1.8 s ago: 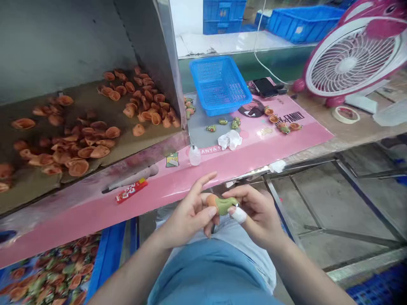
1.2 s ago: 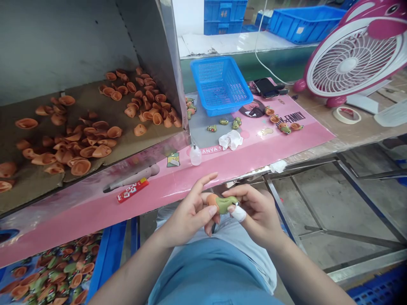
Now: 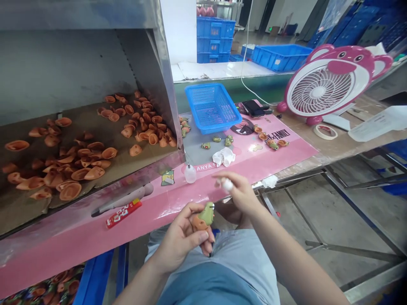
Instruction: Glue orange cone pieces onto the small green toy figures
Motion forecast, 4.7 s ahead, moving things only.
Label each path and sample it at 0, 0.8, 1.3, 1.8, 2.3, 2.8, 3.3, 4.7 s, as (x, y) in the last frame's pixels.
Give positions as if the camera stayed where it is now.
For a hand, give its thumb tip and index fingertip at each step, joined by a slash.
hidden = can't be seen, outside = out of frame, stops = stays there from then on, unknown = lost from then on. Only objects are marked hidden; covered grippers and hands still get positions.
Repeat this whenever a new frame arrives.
green toy figure with orange cone: (203, 218) (203, 218) (191, 213) (193, 214) (185, 218) (174, 213) (189, 222) (213, 207)
crumpled white tissue: (224, 157) (219, 158) (225, 212) (209, 228) (235, 185) (222, 171) (220, 162) (220, 162)
left hand: (210, 232)/(205, 212) (215, 233)/(209, 198) (202, 221)/(192, 200) (205, 225)/(193, 201) (202, 228)/(186, 207) (175, 224)/(186, 198) (181, 206)/(196, 250) (208, 207)/(209, 210)
right hand: (218, 180)/(211, 177) (220, 165)/(215, 160) (224, 220)/(214, 211) (221, 236)/(203, 225) (234, 198)/(225, 185) (225, 193)/(213, 179) (201, 220)/(190, 212) (219, 215)/(216, 205)

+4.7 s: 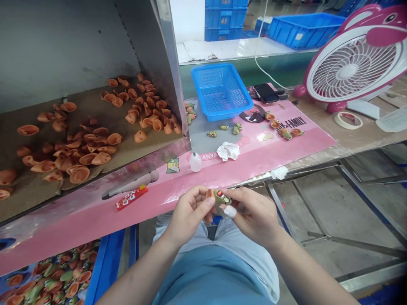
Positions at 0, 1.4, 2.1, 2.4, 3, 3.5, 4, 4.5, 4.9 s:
clear plastic glue bottle: (195, 162) (193, 166) (199, 160) (201, 156) (268, 235) (254, 253) (235, 277) stops
orange cone piece: hidden hidden hidden (146, 135) (191, 230) (196, 236) (197, 239) stops
left hand: (213, 197)/(214, 200) (137, 134)/(136, 137) unknown
right hand: (225, 205)/(222, 195) (191, 173)/(191, 160) (192, 167)/(196, 156) (196, 166)/(200, 156) (268, 247)/(262, 217) unknown

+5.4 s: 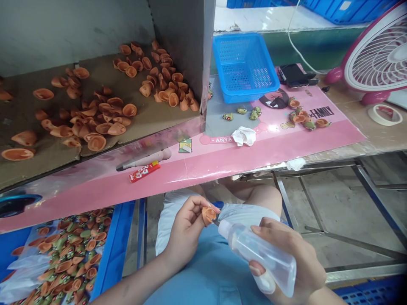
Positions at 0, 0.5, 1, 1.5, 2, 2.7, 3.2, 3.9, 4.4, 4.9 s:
clear plastic glue bottle: (259, 253) (260, 252) (261, 249) (263, 245) (261, 244) (262, 251) (263, 253) (225, 152) (212, 146) (212, 146)
orange cone piece: (209, 215) (207, 213) (207, 211) (208, 212) (210, 214) (209, 215) (209, 215) (182, 191) (187, 190) (193, 189)
left hand: (212, 210)/(209, 209) (210, 206)/(207, 206) (209, 206)/(207, 206) (210, 207)/(208, 206) (213, 211)/(210, 208) (212, 210)/(209, 209) (212, 210)/(209, 208) (186, 189)/(182, 183) unknown
right hand: (252, 261)/(254, 232) (255, 260)/(256, 233) (256, 254)/(258, 233) (259, 247)/(261, 229) (257, 248)/(260, 230) (257, 255)/(259, 232) (258, 256)/(259, 233) (225, 160)/(229, 150) (222, 154)/(222, 136) (250, 108)/(254, 106)

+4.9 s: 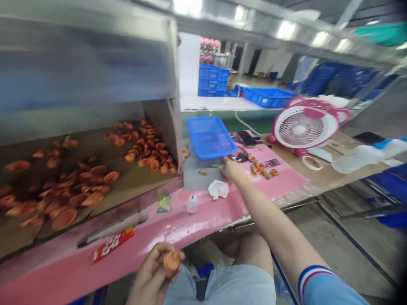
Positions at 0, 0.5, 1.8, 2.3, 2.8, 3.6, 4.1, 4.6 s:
orange cone piece: (171, 263) (188, 257) (194, 260) (195, 262) (195, 263) (198, 261) (200, 267) (201, 269)
small green toy figure: (225, 163) (219, 201) (204, 257) (206, 258) (207, 259) (212, 259) (213, 267) (213, 270)
left hand: (178, 252)/(174, 250) (189, 253)/(185, 249) (197, 255)/(195, 249) (200, 253)/(196, 250) (200, 256)/(196, 251) (194, 249)/(208, 270) (195, 252)/(210, 273) (197, 256)/(213, 277)
right hand: (222, 165)/(225, 162) (215, 206)/(215, 200) (213, 268)/(200, 256) (214, 270)/(201, 258) (216, 271)/(200, 259) (222, 268)/(204, 259) (220, 277)/(205, 267) (219, 281)/(206, 269)

